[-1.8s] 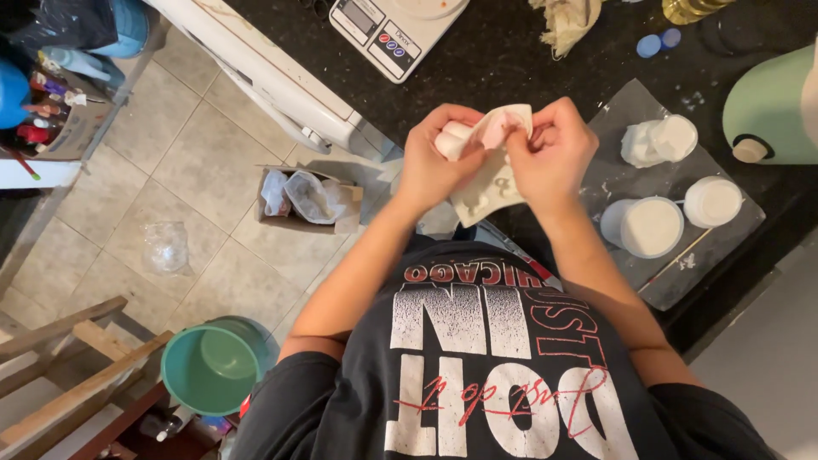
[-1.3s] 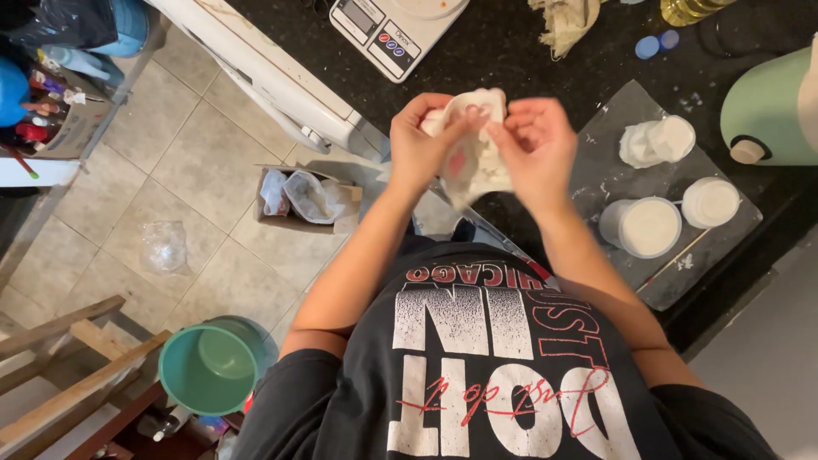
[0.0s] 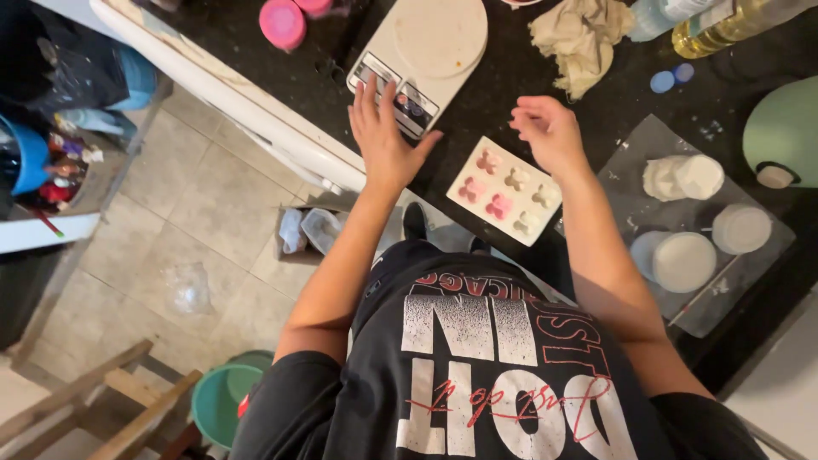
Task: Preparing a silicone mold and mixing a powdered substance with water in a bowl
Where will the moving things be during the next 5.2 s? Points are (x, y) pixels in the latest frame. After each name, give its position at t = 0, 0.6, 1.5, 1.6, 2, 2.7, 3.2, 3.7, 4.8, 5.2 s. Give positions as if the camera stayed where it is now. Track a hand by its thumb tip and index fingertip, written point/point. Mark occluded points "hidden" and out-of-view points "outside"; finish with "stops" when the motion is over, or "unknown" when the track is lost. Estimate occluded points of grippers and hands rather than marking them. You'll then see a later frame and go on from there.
white kitchen scale: (422, 60) (418, 35) (401, 39) stops
orange bucket: (521, 3) (521, 3) outside outside (514, 25) (520, 24) (521, 29) (521, 30) (517, 44) (510, 57)
clear blue water bottle: (662, 15) (662, 15) outside outside outside (665, 87) (658, 86) (657, 88) (803, 27) (726, 10)
blue-handled fork: hidden hidden outside outside (569, 29) (566, 41) (554, 53) (549, 57) (562, 61) (549, 82)
left hand: (439, 131)/(392, 83) (448, 116)/(380, 41) outside (508, 4)/(492, 13) (474, 60)/(454, 79) (469, 71)/(436, 98) (467, 80)/(435, 105) (468, 79)/(439, 107) (466, 84)/(443, 104) (454, 79)/(431, 100)
right hand: (518, 116)/(518, 102) (557, 174)/(535, 162) outside outside outside (661, 114)/(692, 19) (649, 120)/(669, 25) (652, 116)/(664, 20) (762, 14)/outside (692, 3)/outside

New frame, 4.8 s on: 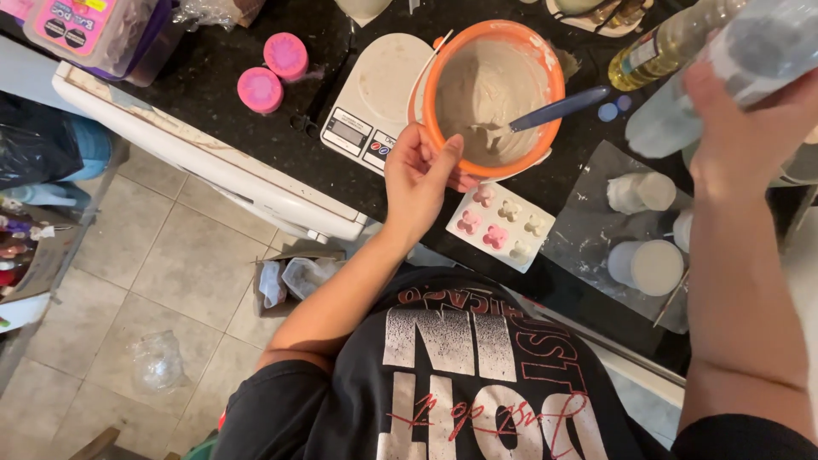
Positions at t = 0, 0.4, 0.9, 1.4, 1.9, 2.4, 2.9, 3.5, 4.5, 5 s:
orange bucket: (493, 98) (489, 108) (491, 114) (489, 105) (491, 115) (510, 116) (541, 95) (570, 65) (579, 47) (572, 32)
clear blue water bottle: (729, 74) (657, 55) (635, 94) (607, 125) (609, 124) (609, 124) (609, 124) (609, 124) (596, 132) (545, 137)
blue-handled fork: (542, 115) (533, 133) (527, 152) (522, 145) (518, 158) (520, 173) (530, 167) (569, 121) (538, 41) (542, 19)
left hand: (459, 140)/(439, 159) (447, 137)/(427, 157) (442, 119)/(419, 136) (440, 108)/(420, 126) (446, 106)/(434, 122) (472, 86)/(439, 120) (506, 65)/(464, 100) (554, 46)/(502, 70) (546, 29)/(520, 38) (550, 5)/(499, 20)
right hand: (694, 65)/(771, 28) (628, 52)/(682, 25) (604, 91)/(654, 68) (583, 124)/(624, 106) (525, 195)/(564, 147) (530, 187)/(533, 174) (549, 217)/(569, 182) (574, 139)/(582, 126) (560, 133)/(606, 116) (518, 152)/(551, 119)

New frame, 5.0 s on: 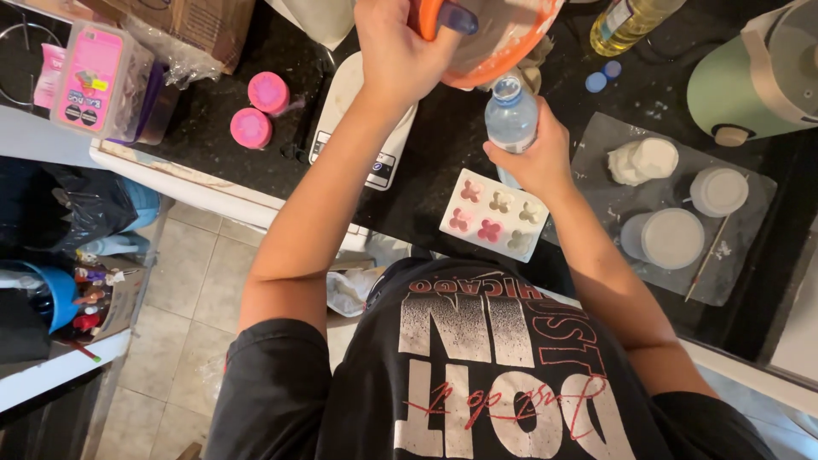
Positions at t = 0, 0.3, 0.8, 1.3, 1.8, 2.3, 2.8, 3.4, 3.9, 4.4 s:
orange bucket: (488, 26) (487, 5) outside outside outside outside outside stops
clear blue water bottle: (511, 125) (515, 107) (528, 101) (554, 68) (524, 73) (495, 101) (489, 100) (486, 96) stops
blue-handled fork: (455, 19) (453, 1) outside outside (401, 1) outside (447, 1) outside outside outside
right hand: (488, 144)/(516, 106) (491, 123)/(517, 83) (511, 121)/(507, 76) (531, 108)/(519, 45) (496, 93)/(511, 55) (475, 121)/(488, 72) (472, 122)/(482, 76) (467, 120)/(477, 72) (467, 117)/(479, 71) (466, 114)/(475, 65)

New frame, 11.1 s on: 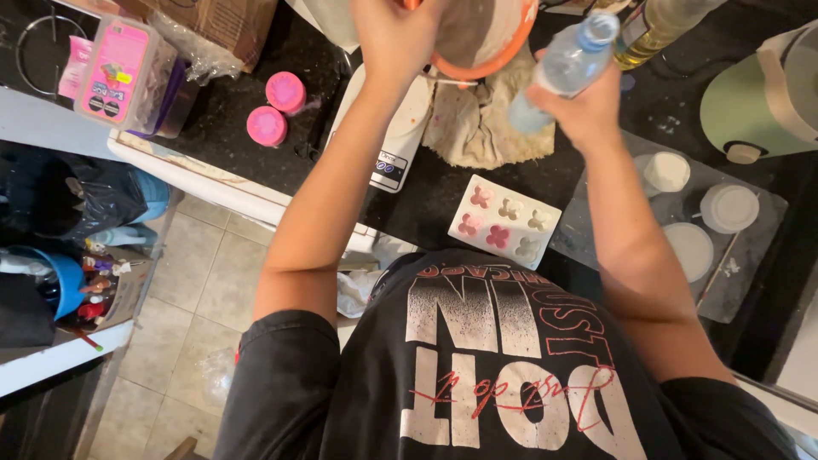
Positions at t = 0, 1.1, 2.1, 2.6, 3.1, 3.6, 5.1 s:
orange bucket: hidden (506, 102) (491, 113) (489, 108) (486, 107) (490, 113) (492, 107)
clear blue water bottle: (565, 72) (587, 69) stops
blue-handled fork: hidden hidden (500, 138) hidden hidden hidden (504, 107)
right hand: (526, 90)/(548, 57) (469, 143)/(503, 94) (513, 136)/(505, 143) (478, 143)/(473, 127) (499, 134)/(478, 114) (495, 153)/(486, 141) (502, 100)/(499, 106)

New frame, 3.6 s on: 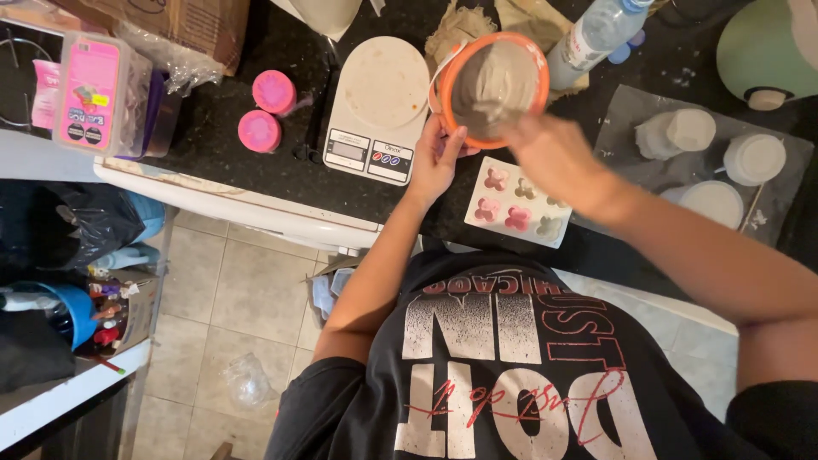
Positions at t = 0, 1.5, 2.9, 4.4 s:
blue-handled fork: hidden (511, 83) (509, 131) (525, 87)
left hand: (458, 126)/(456, 132) (475, 127)/(466, 137) (449, 128)/(451, 129) (461, 120)/(458, 125)
right hand: (505, 134)/(494, 122) (509, 76)/(504, 82) (508, 137)/(499, 126) (516, 108)/(518, 102)

